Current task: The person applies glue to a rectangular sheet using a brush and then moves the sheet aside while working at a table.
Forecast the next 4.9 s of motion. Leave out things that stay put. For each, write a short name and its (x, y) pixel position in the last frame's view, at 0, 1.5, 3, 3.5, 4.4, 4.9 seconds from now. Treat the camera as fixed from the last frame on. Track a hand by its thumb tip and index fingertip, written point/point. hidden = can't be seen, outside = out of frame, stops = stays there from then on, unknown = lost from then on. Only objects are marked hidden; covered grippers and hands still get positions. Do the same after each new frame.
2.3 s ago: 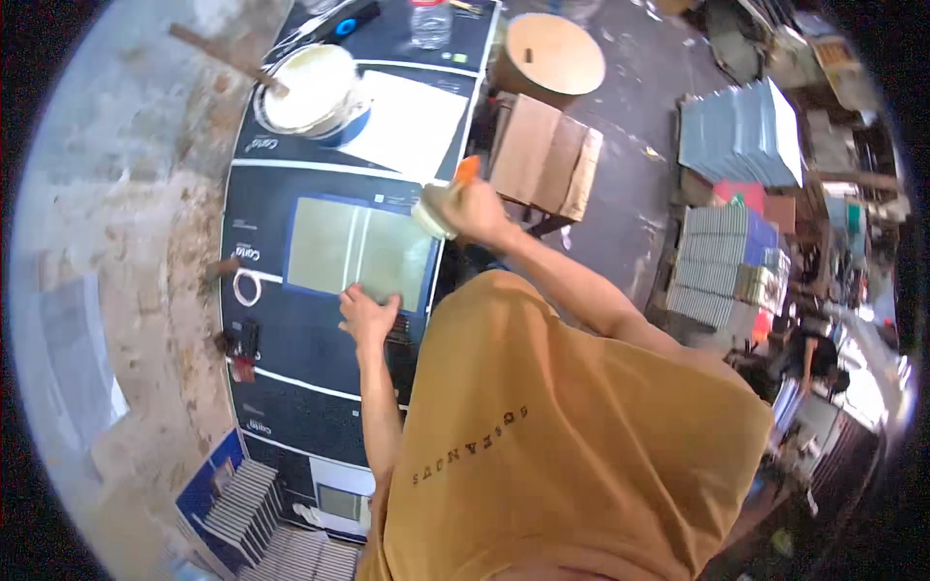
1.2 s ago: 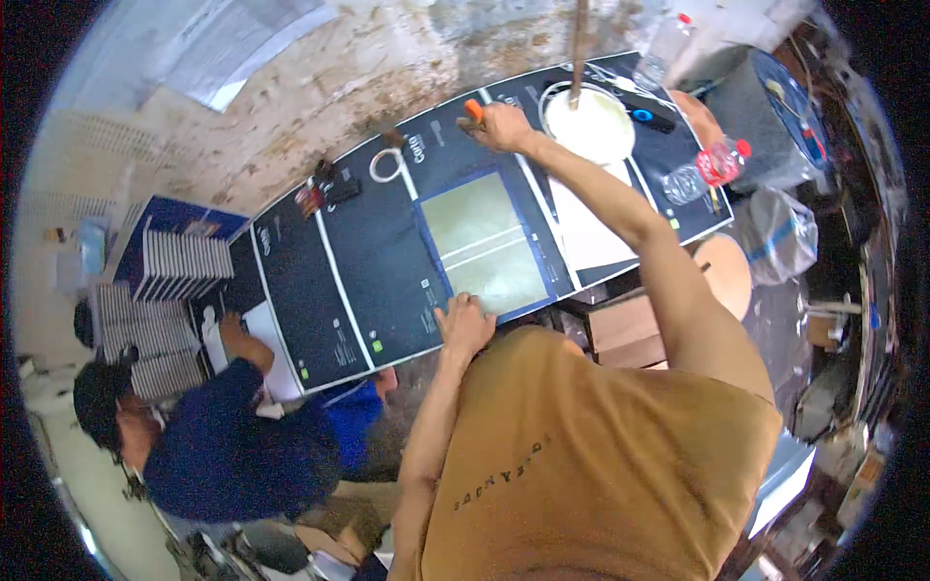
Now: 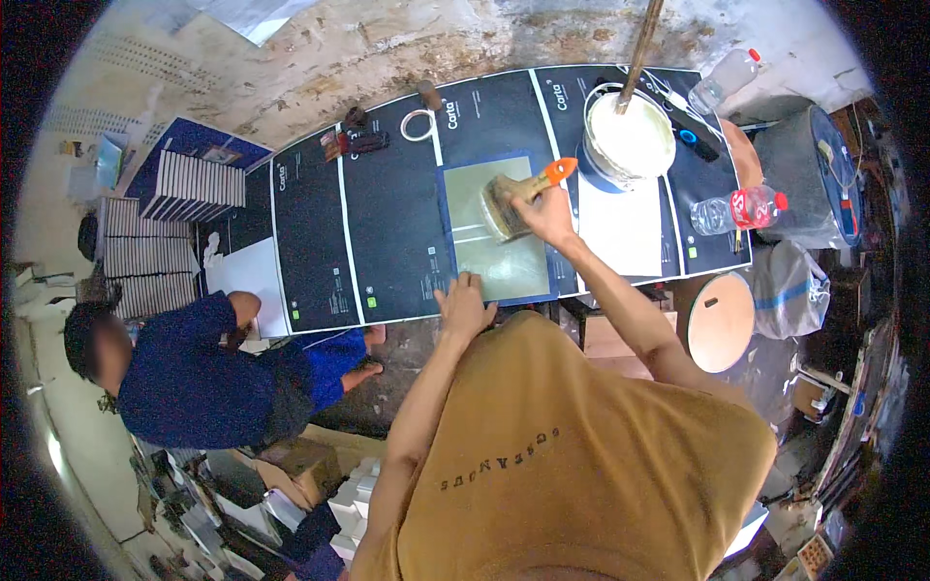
wide glue brush with orange-tipped handle: (520, 195) (557, 163) (471, 330) (477, 299) (498, 290) (536, 289)
left hand: (493, 304)/(476, 280) (464, 236)/(439, 230) (446, 228)/(447, 230) (445, 226)/(447, 229) (465, 278)/(464, 277) (453, 267)/(451, 259)
right hand: (514, 193)/(525, 187) (538, 166)/(544, 152) (474, 336)/(467, 328) (482, 302)/(464, 296) (491, 284)/(505, 284) (523, 284)/(531, 280)

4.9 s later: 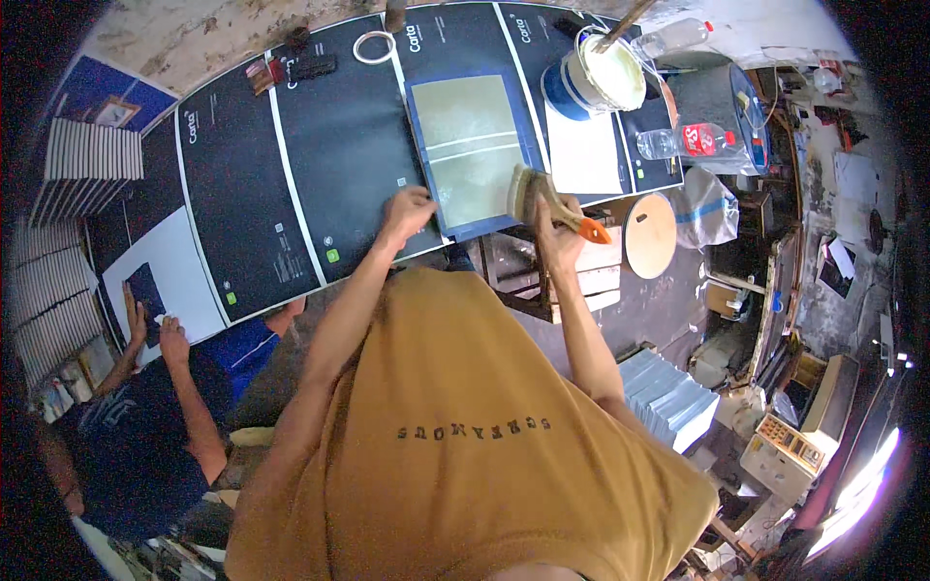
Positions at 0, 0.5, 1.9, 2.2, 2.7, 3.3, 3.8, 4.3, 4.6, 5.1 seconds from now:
wide glue brush with orange-tipped handle: (549, 205) (495, 256) (642, 274) (676, 208) (654, 61) (649, 52) (642, 49) (534, 66) (564, 113) (582, 169)
blue-edged grey book cover sheet: (471, 151) (476, 150) (340, 186) (272, 225) stops
left hand: (429, 197)/(422, 189) (465, 136)/(451, 114) (288, 202)/(290, 202) (236, 233)/(234, 236) (231, 286)/(237, 284) (380, 366)/(380, 363) (377, 318)/(370, 322) (470, 220)/(455, 188) (472, 226)/(457, 185) (469, 228)/(447, 184)
right hand: (535, 202)/(541, 197) (507, 257)/(487, 247) (653, 264)/(652, 265) (682, 208)/(681, 200) (659, 58)/(660, 63) (646, 43)/(646, 46) (635, 34)/(635, 42) (521, 70)/(524, 49) (563, 104)/(564, 107) (566, 158)/(571, 166)

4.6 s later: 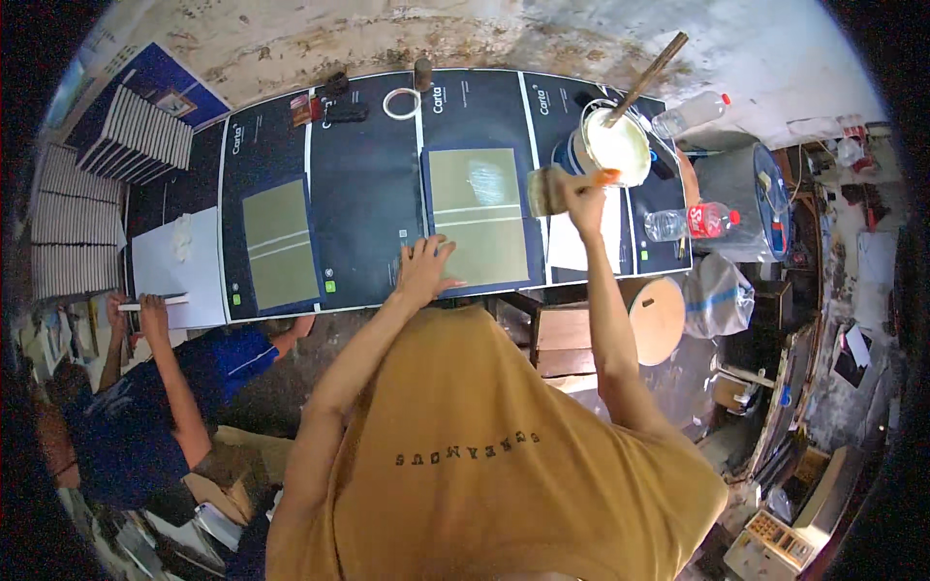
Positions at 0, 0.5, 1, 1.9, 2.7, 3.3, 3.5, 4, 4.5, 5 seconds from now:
wide glue brush with orange-tipped handle: (564, 187) (573, 245) (563, 268) (506, 181) (474, 139) (443, 140) (499, 104) (518, 177) (585, 226) (546, 256)
left hand: (460, 285)/(453, 244) (457, 286)/(443, 241) (456, 292)/(446, 239) (450, 293)/(441, 239) (442, 299)/(438, 243) (444, 299)/(440, 241) (443, 301)/(438, 244) (441, 298)/(436, 242) (445, 296)/(434, 241) (448, 299)/(441, 241)
right hand: (562, 178)/(566, 181) (558, 231)/(563, 241) (544, 256)/(552, 265) (499, 178)/(512, 185) (467, 134)/(481, 131) (445, 147)/(456, 138) (481, 123)/(496, 121) (516, 172)/(524, 175) (564, 208)/(562, 227) (540, 247)/(540, 263)

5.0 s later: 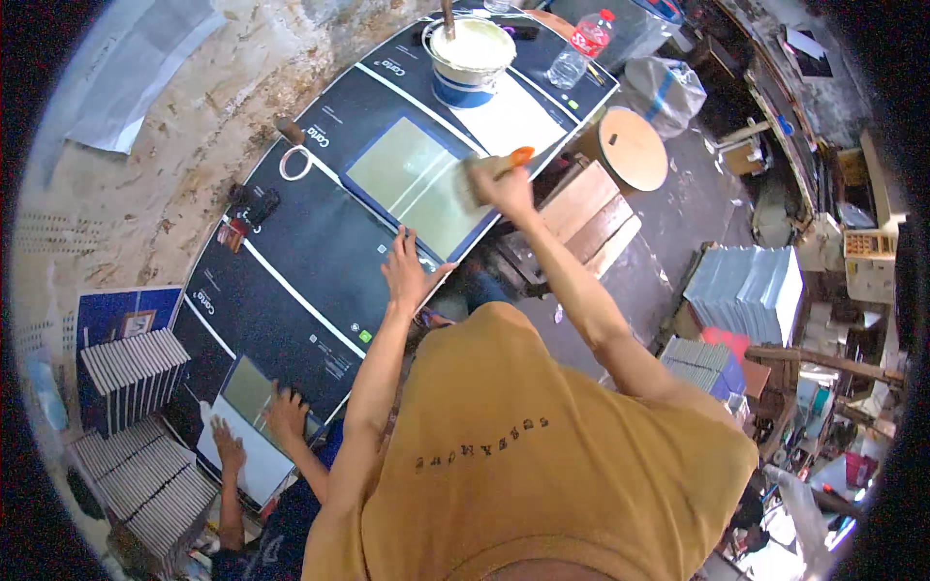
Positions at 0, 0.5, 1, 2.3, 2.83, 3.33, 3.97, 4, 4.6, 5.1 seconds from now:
wide glue brush with orange-tipped handle: (494, 170) (449, 195) (360, 199) (397, 265) (428, 221) (430, 248) (471, 295) (467, 287) (468, 220) (470, 274)
left hand: (456, 267)/(411, 232) (373, 129)/(381, 148) (415, 103)/(396, 143) (415, 119)/(390, 137) (420, 123)/(391, 132) (420, 126)/(388, 133) (418, 130)/(398, 138) (417, 130)/(396, 137) (422, 125)/(396, 132) (428, 121)/(405, 132)
right hand: (482, 168)/(496, 180) (445, 197)/(439, 191) (358, 204)/(346, 194) (406, 253)/(389, 247) (431, 220)/(415, 210) (434, 252)/(418, 243) (472, 283)/(453, 275) (472, 279)/(454, 272) (481, 232)/(459, 227) (481, 273)/(461, 268)

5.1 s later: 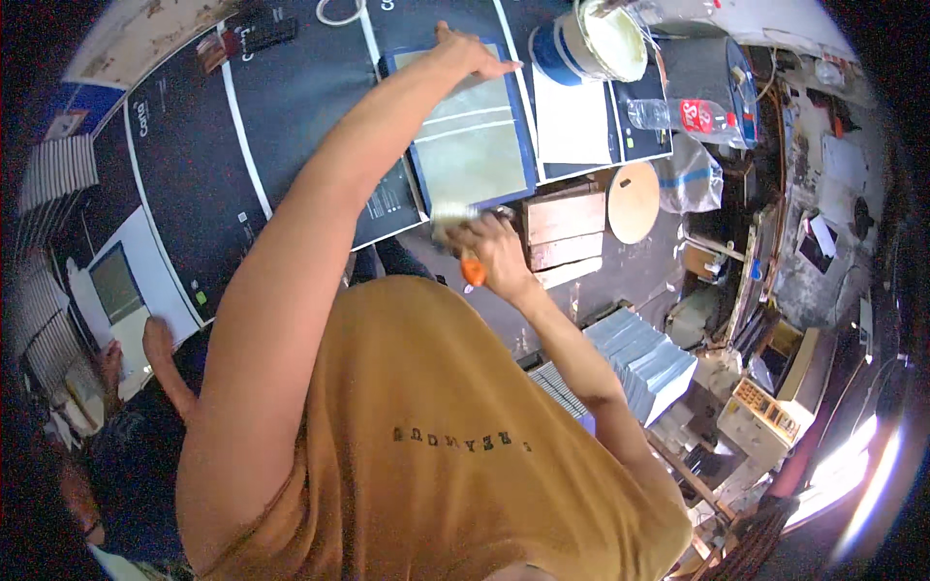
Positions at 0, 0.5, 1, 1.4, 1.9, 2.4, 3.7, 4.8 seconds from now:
wide glue brush with orange-tipped handle: (461, 241) (432, 246) (475, 197) (529, 215) (545, 167) (615, 251) (496, 83) (538, 157)
left hand: (520, 63)/(478, 51) (517, 67)/(472, 51) (513, 64)/(475, 43) (515, 64)/(476, 44) (522, 63)/(484, 51) (456, 154)/(446, 130) (476, 192)/(447, 162) (475, 197)/(442, 160)
right hand: (472, 247)/(456, 230) (444, 237)/(425, 220) (476, 205)/(462, 188) (521, 215)/(504, 206) (541, 174)/(525, 165) (604, 250)/(606, 235) (477, 84)/(482, 83) (533, 145)/(536, 157)

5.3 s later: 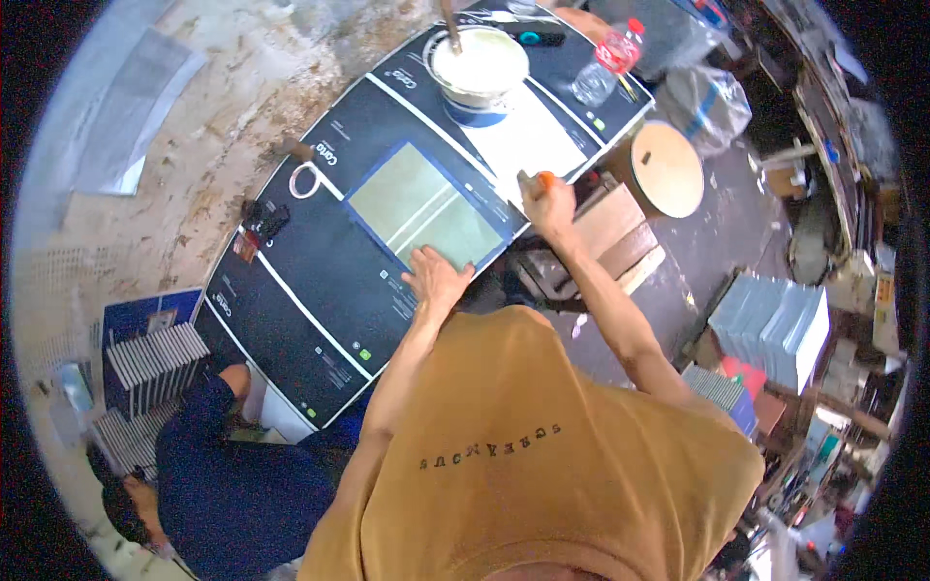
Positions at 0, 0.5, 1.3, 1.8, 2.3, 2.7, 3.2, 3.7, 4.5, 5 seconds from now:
wide glue brush with orange-tipped handle: (535, 186) (395, 124) (350, 218) (356, 218) (379, 205) (410, 183) (393, 195) (390, 213) (431, 155) (356, 185)
left hand: (466, 267)/(427, 253) (472, 267)/(431, 254) (460, 270)/(433, 255) (469, 275)/(428, 277) stops
right hand: (512, 177)/(528, 193) (387, 132)/(381, 124) (354, 231)/(353, 217) (370, 240)/(369, 221) (389, 225)/(390, 214) (417, 198)/(417, 187) (406, 215)/(398, 215) (382, 222)/(386, 215) (408, 174)/(413, 167) (356, 193)/(359, 180)

